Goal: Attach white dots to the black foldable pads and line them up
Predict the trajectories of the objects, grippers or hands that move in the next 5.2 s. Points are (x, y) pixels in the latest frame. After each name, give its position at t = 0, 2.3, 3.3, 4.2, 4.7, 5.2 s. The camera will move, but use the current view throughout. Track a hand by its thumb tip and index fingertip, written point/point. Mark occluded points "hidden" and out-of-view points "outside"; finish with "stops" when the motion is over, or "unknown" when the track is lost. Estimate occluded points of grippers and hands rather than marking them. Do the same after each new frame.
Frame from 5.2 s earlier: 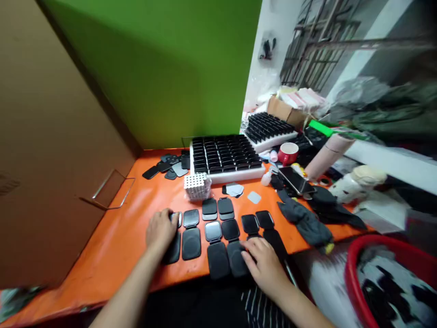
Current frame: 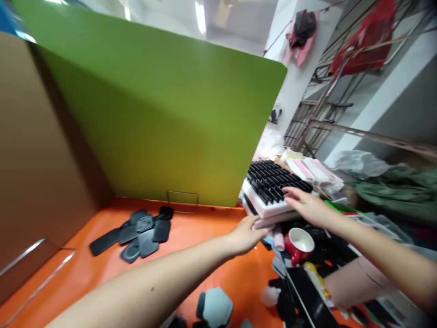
white foam tray of black parts: (273, 189) (279, 195) stops
right hand: (286, 200)/(281, 192) outside outside outside outside outside

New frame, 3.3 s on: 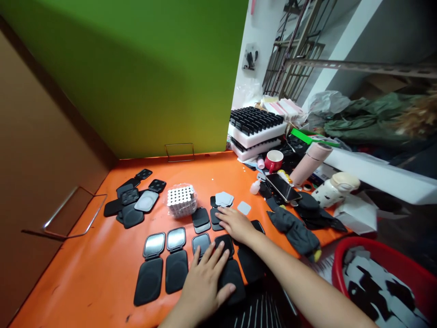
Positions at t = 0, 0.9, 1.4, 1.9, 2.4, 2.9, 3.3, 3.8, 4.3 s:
small translucent glue bottle: (255, 187) (255, 187) (255, 187) (255, 187) (244, 179) (237, 176) stops
left hand: (230, 286)/(231, 253) (221, 274)/(228, 253) (217, 271)/(220, 251) (220, 271)/(223, 257) (220, 268)/(222, 256) (217, 269)/(221, 252) (218, 227)/(220, 214) (219, 224)/(215, 203) (221, 224)/(218, 207)
right hand: (221, 223)/(215, 215) (234, 238)/(229, 240) (232, 238)/(227, 241) (243, 222)/(239, 218) (240, 179)/(242, 178) (227, 196)/(225, 192) (216, 204)/(212, 197) (168, 219)/(158, 193) (166, 206)/(161, 187)

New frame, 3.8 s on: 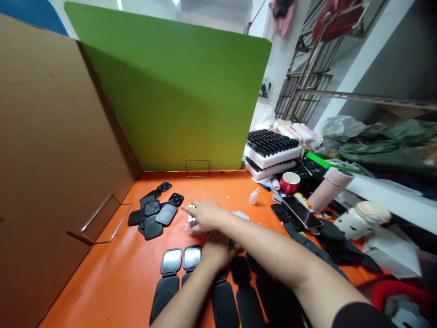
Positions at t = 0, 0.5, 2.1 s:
plastic-wrapped white dotted block: (195, 223) (198, 216) (284, 208)
left hand: (238, 244)/(234, 222) (239, 245)/(236, 226) (279, 212)/(282, 201)
right hand: (189, 234)/(182, 207) (188, 221)/(183, 201) (286, 212)/(289, 203)

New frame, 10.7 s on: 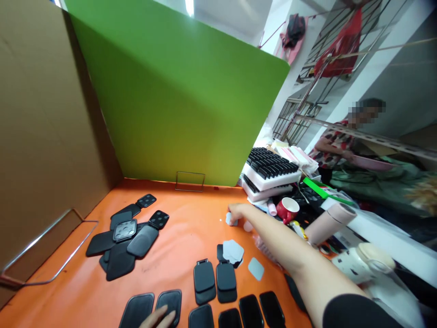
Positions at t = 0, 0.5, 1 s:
small black square pad: (203, 276) (205, 278) (233, 299)
right hand: (228, 219)/(230, 217) (218, 292)/(205, 288) outside

